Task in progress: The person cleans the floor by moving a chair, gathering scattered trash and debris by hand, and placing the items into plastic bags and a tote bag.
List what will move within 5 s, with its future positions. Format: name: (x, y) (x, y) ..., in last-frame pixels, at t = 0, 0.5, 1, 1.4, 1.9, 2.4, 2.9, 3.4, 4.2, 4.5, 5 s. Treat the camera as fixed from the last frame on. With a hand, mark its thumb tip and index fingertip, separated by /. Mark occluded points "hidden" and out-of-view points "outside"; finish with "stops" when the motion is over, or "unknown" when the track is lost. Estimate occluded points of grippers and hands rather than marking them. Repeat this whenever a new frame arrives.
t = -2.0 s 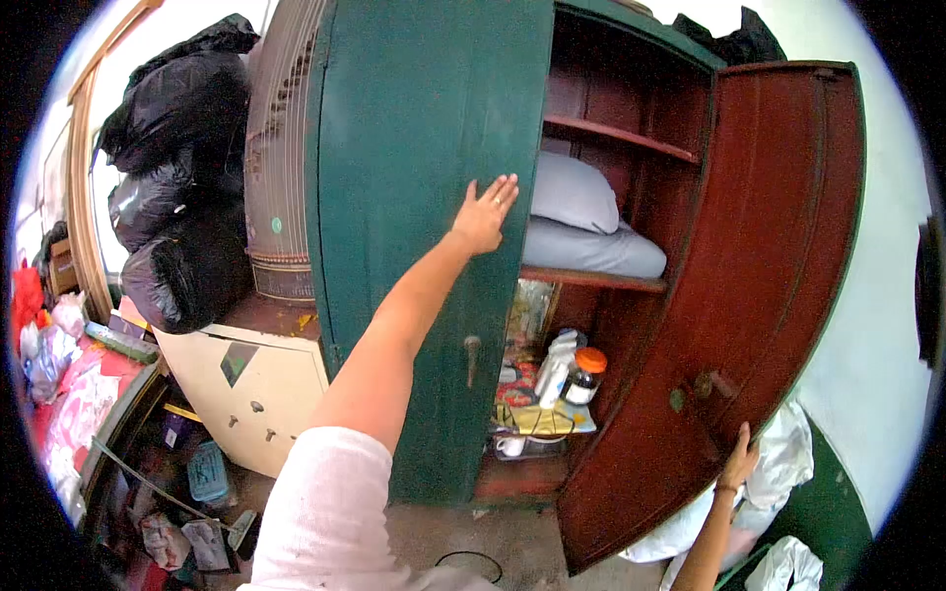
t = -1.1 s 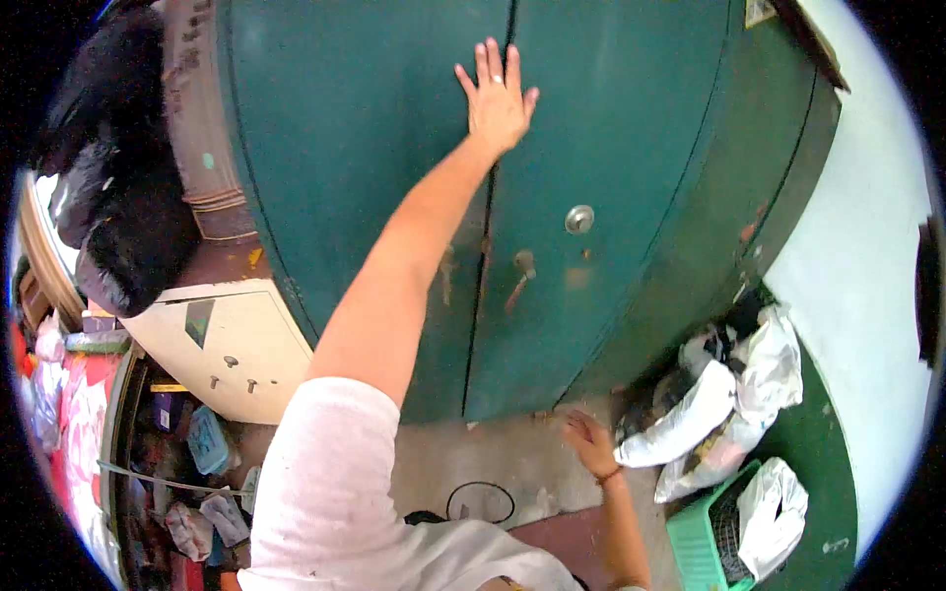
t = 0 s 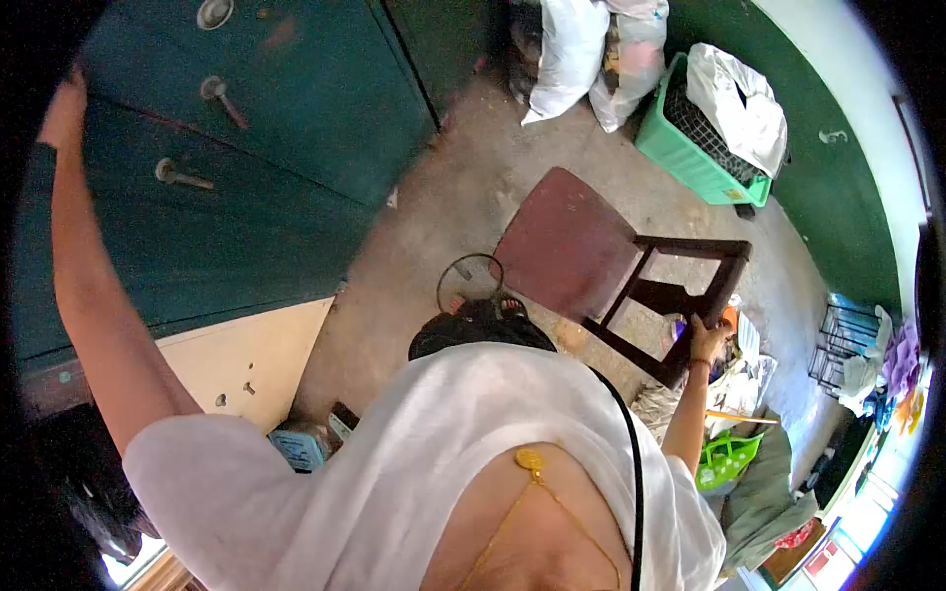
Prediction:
dark red wooden chair: (609, 269) (629, 265) (597, 318) (568, 403) (555, 413) (543, 423) (533, 430) stops
right hand: (696, 314)/(724, 321) (702, 290)/(697, 291) (647, 392)/(641, 395) (572, 495)/(568, 494) unknown

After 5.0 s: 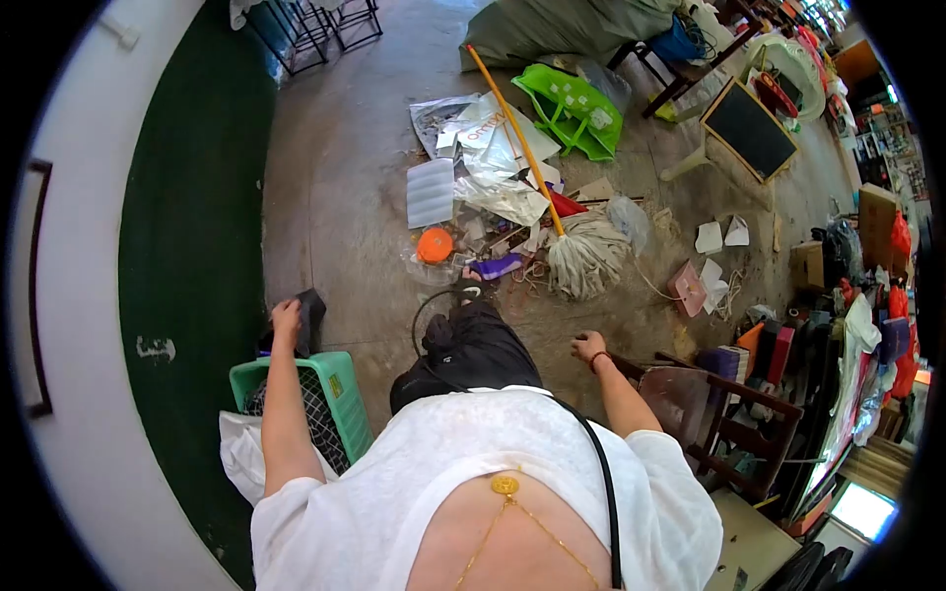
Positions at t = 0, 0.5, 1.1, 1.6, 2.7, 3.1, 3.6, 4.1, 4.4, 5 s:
translucent white plastic sheet: (430, 192) (430, 192) (430, 192) (430, 192) (430, 192) (430, 192) (430, 192) (419, 185) (487, 160) (460, 138)
bundle of white orange-lettered bag and printed sheets: (480, 136) (480, 136) (480, 136) (480, 136) (480, 136) (480, 136) (480, 136) (480, 136) (485, 111) (495, 110)
left hand: (298, 302)/(300, 301) (359, 273)/(361, 270) (318, 185)/(323, 188) (252, 164)/(259, 172) (260, 73)/(264, 82) (337, 45)/(340, 48) (443, 66)/(442, 67) (461, 105)/(458, 98) (460, 98)/(462, 96) (455, 88)/(451, 86)
right hand: (575, 341)/(576, 337) (503, 275)/(507, 278) (438, 215)/(432, 215) (403, 203)/(404, 208) (356, 101)/(359, 117) (424, 108)/(426, 121) (444, 117)/(453, 126) (446, 145)/(454, 146) (489, 130)/(492, 137) (474, 128)/(478, 135)

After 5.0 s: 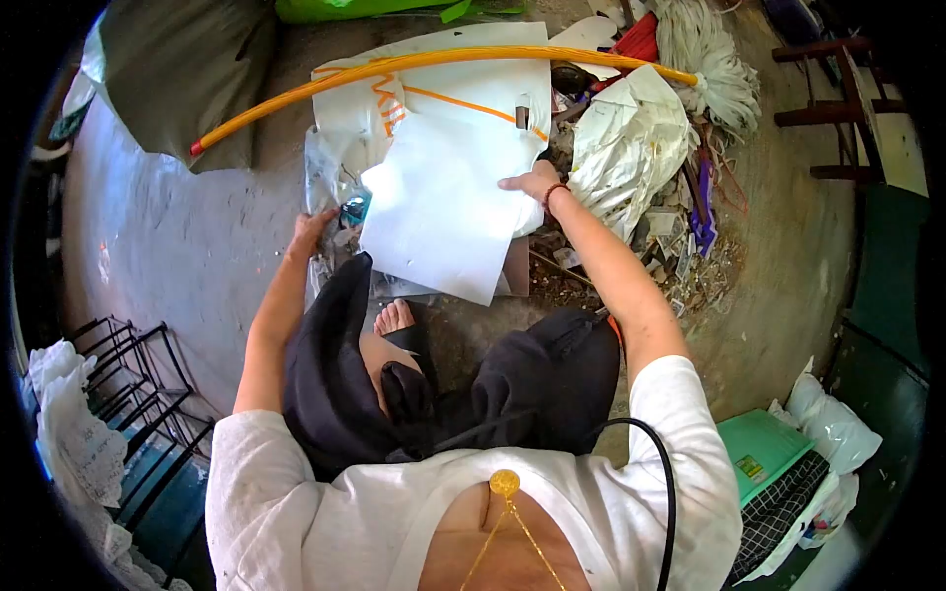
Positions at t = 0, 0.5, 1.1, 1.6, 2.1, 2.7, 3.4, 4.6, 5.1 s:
translucent white plastic sheet: (443, 207) (444, 141) (437, 112) hidden hidden hidden hidden hidden hidden
bundle of white orange-lettered bag and printed sheets: (399, 118) (410, 136) (408, 149) (436, 147) (416, 156) (378, 157) (427, 139) (416, 142) (418, 161)
crumpled white paper: (628, 148) (628, 148) (577, 169) (476, 160) (437, 230) (440, 215) (451, 246) (440, 250) (426, 289)
round orange lid: (610, 322) (610, 322) (610, 322) (610, 322) (610, 322) (610, 322) (610, 322) (610, 322) (662, 357)
left hand: (338, 206)/(323, 214) (443, 170)/(403, 163) (434, 179)/(425, 181) (456, 170)/(435, 174) (401, 185)/(396, 185) (375, 181)/(365, 184) (477, 169)/(460, 173) (465, 172)/(448, 179) (434, 185)/(404, 194)
right hand: (504, 183)/(519, 175) (449, 216)/(455, 204) (568, 167)/(574, 159) (460, 212)/(447, 198) (544, 138)/(541, 123) (569, 161)/(563, 152) (481, 222)/(481, 198) (606, 306)/(595, 282) (663, 350)/(684, 297)

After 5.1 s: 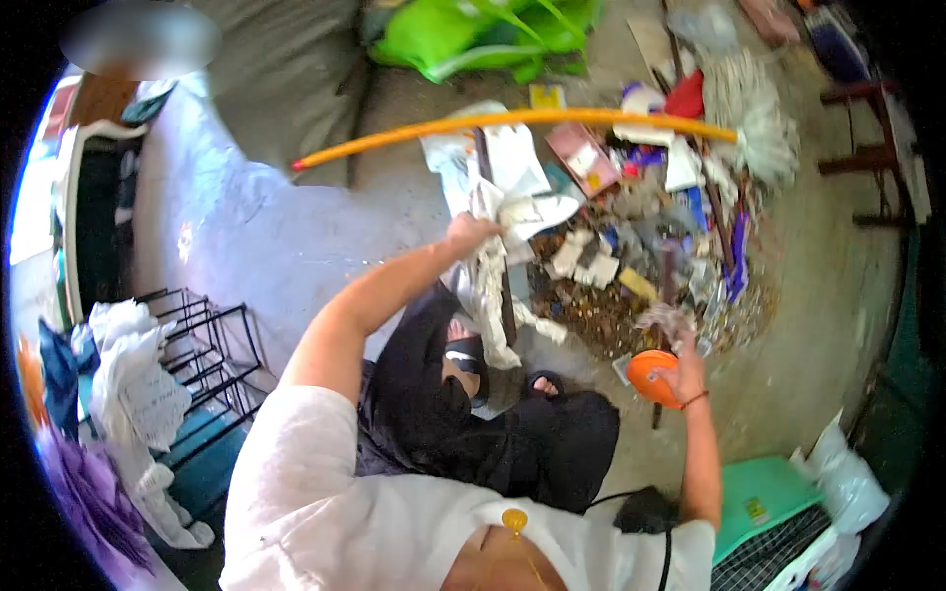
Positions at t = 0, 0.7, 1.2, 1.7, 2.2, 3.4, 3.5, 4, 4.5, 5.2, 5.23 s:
large gray-green woven sack: (288, 81) (288, 81) (288, 81) (288, 81) (288, 81) outside outside outside outside hidden hidden

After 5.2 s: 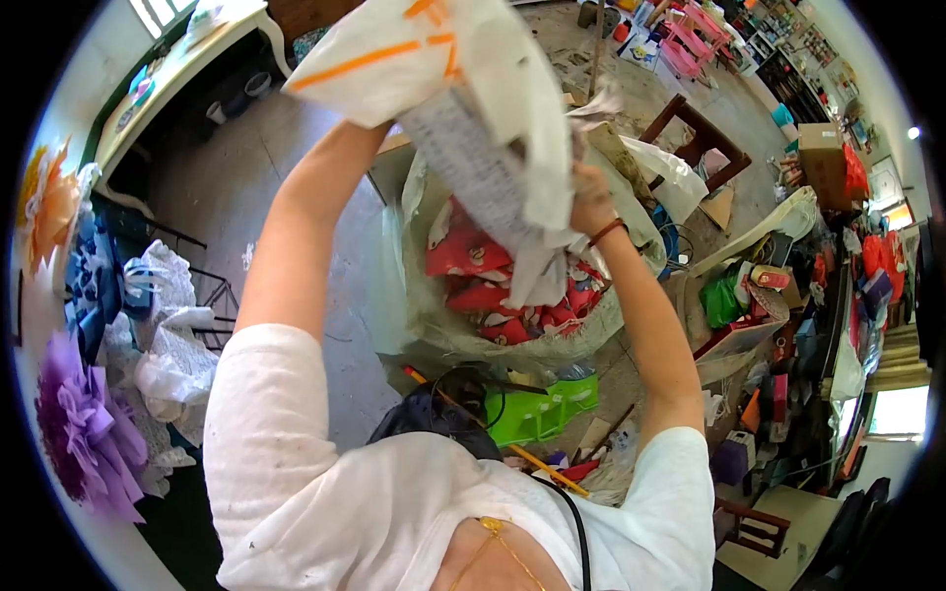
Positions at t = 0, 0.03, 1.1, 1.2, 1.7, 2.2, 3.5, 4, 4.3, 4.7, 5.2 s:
bundle of white orange-lettered bag and printed sheets: (466, 118) (455, 120) (464, 152) (467, 146) (492, 139) (491, 146) (497, 122) (539, 105) stops
large gray-green woven sack: (510, 281) (510, 278) (511, 249) (514, 241) (511, 238) (519, 229) (534, 244) (489, 250) (482, 231) (516, 230) (507, 220)
left hand: (453, 58)/(448, 67) (452, 58)/(447, 68) (495, 91)/(497, 85) (514, 63)/(508, 58) (513, 50)/(508, 50) (421, 142)/(388, 127) (499, 168)/(489, 185) (522, 206)/(517, 204) (529, 196)/(517, 189) (558, 205)/(551, 192) (465, 440)/(476, 433)
right hand: (554, 196)/(556, 171) (544, 201)/(547, 174) (513, 215)/(517, 191) (515, 220)/(516, 194) (528, 186)/(529, 172) (537, 159)/(533, 154) (527, 158)/(527, 142) (625, 222)/(632, 207) (589, 453)/(589, 456) (486, 487)/(484, 490) (460, 502)/(461, 503)

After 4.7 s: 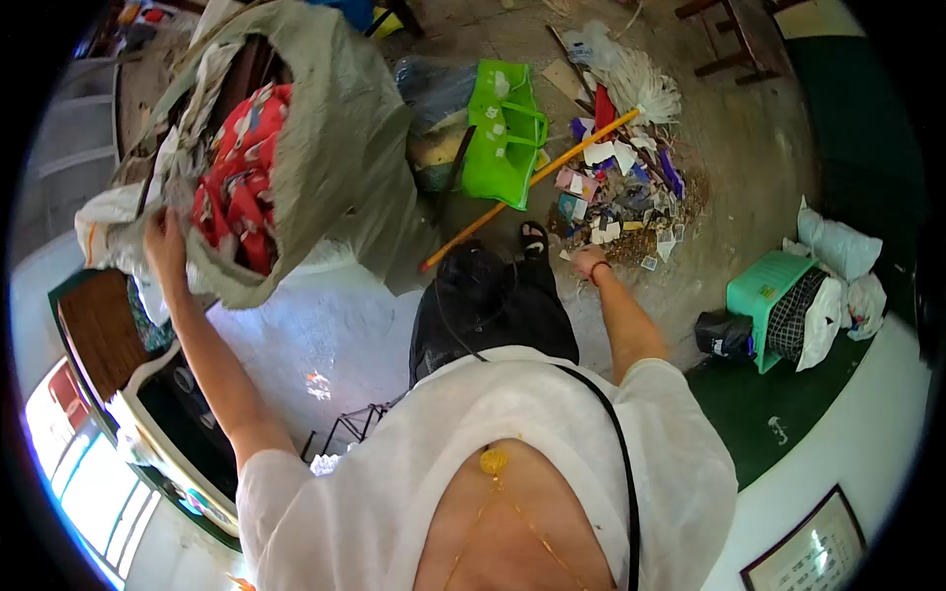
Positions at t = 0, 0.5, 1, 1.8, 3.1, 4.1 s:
bright green tote bag: (503, 133) (503, 133) (503, 133) (503, 133) (503, 133) (530, 148)
mop with orange handle: (562, 160) (562, 160) (562, 160) (562, 160) (562, 160) (705, 142)
left hand: (171, 209)/(169, 207) (466, 300)/(466, 282) (543, 310)/(544, 287) (569, 312)/(568, 313) (527, 190)/(527, 170) (504, 181)/(507, 170)
right hand: (574, 262)/(576, 265) (579, 298)/(585, 294) (618, 326)/(612, 322) (635, 357)/(629, 353) (546, 181)/(541, 173) (707, 132)/(706, 132)

